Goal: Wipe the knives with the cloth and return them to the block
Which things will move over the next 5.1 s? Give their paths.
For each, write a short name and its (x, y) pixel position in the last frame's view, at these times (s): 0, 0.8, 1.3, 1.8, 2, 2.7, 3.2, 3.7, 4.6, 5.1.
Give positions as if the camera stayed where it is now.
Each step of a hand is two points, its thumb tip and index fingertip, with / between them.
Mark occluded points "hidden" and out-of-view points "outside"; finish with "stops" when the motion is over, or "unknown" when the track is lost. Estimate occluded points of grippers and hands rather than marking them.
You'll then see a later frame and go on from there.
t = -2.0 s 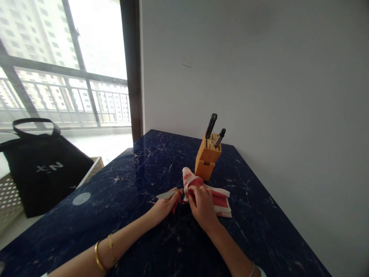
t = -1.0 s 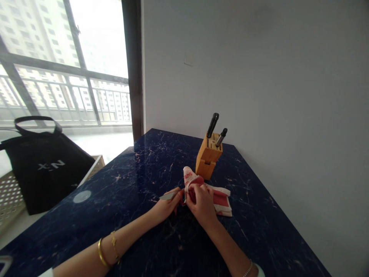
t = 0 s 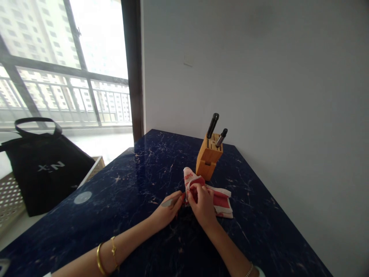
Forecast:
right hand: (191, 192)/(190, 191) (194, 192)/(192, 190) (193, 191)/(190, 190) (193, 191)/(191, 189) (193, 191)/(190, 189) (191, 194)/(189, 192) (194, 191)/(193, 189) (197, 191)/(195, 189) (195, 191)/(193, 190) (201, 189)/(200, 188)

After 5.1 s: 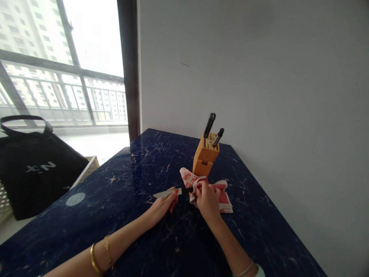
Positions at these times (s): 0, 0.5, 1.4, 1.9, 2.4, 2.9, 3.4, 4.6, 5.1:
small black-handled knife: (180, 191) (180, 192) (179, 193) (179, 194) (176, 191) (171, 188) stops
left hand: (177, 190)/(177, 202) (178, 190)/(177, 202) (178, 192)/(176, 203) (178, 193)/(176, 204) (173, 188)/(172, 201) stops

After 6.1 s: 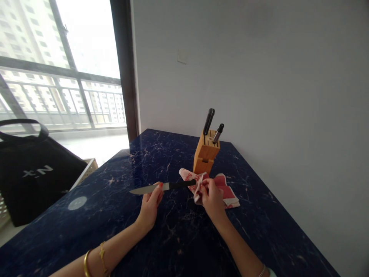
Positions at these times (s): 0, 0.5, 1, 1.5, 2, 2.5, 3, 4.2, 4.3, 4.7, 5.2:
small black-handled knife: (165, 186) (176, 192) (178, 194) (179, 196) (179, 195) (179, 196) (179, 194) (179, 197) (178, 195) (175, 192) (171, 189)
left hand: (162, 184)/(162, 186) (176, 193)/(175, 203) (179, 194)/(180, 203) (180, 195)/(181, 204) (178, 194)/(179, 205) (180, 194)/(179, 205) (178, 193)/(177, 205) (180, 195)/(179, 206) (178, 193)/(177, 205) (175, 190)/(172, 204) (169, 185)/(167, 201)
right hand: (204, 186)/(202, 185) (204, 186)/(202, 183) (190, 195)/(187, 192) (189, 195)/(186, 193) (190, 195)/(187, 193) (190, 196)/(186, 193) (191, 194)/(188, 192) (189, 196)/(186, 193) (190, 194)/(188, 192) (198, 187)/(197, 186) (201, 184)/(201, 182)

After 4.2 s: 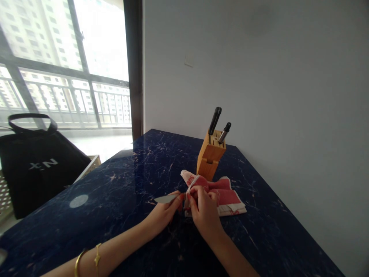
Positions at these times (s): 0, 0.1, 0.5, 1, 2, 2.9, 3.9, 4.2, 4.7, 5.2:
small black-handled knife: (182, 197) (181, 195) (177, 192) (173, 188) (172, 181) (172, 184) (176, 186) (182, 191) stops
left hand: (183, 196)/(181, 208) (181, 193)/(179, 206) (177, 189)/(175, 204) (172, 184)/(169, 201) (167, 178)/(170, 190) (166, 178)/(172, 185) (174, 183)/(178, 185) (181, 188)/(186, 189) stops
right hand: (193, 197)/(190, 194) (194, 196)/(191, 193) (202, 189)/(201, 187) (205, 186)/(206, 184) (201, 187)/(205, 185) (200, 189)/(204, 185) (197, 188)/(197, 187) (191, 190)/(189, 190) (190, 193)/(189, 191) (188, 195)/(187, 191)

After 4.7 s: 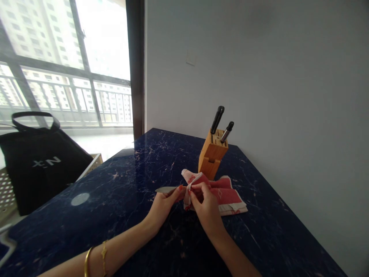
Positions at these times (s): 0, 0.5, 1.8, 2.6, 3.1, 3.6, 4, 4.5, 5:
small black-handled knife: (184, 189) (183, 190) (183, 191) (181, 188) (183, 191) (178, 184) (177, 184) (175, 184) (183, 188)
left hand: (184, 187)/(189, 187) (185, 187)/(189, 188) (182, 187)/(187, 188) (180, 184)/(184, 186) (182, 189)/(187, 188) (176, 181)/(180, 184) (175, 181)/(178, 191) (172, 182)/(170, 200) (182, 188)/(186, 188)
right hand: (193, 191)/(192, 189) (191, 193)/(189, 189) (194, 192)/(193, 188) (197, 190)/(197, 187) (194, 191)/(192, 188) (202, 186)/(202, 185) (204, 185)/(204, 183) (205, 184)/(206, 183) (198, 189)/(197, 187)

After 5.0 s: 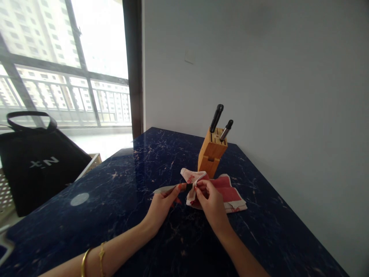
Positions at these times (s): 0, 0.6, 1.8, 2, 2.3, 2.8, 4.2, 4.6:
small black-handled knife: (182, 187) (178, 184) (186, 180) (208, 169) (259, 146) (251, 131) (225, 142) (225, 142)
left hand: (182, 187)/(186, 187) (175, 180)/(171, 199) (176, 178)/(184, 185) (185, 187)/(190, 198) (183, 186)/(190, 204) (186, 190)/(191, 211) (189, 193)/(193, 211) (187, 189)/(189, 187)
right hand: (197, 187)/(196, 185) (202, 185)/(201, 182) (206, 178)/(202, 175) (228, 168)/(223, 165) (291, 136)/(273, 138) (272, 113)/(262, 119) (237, 183)/(233, 179) (237, 187)/(236, 183)

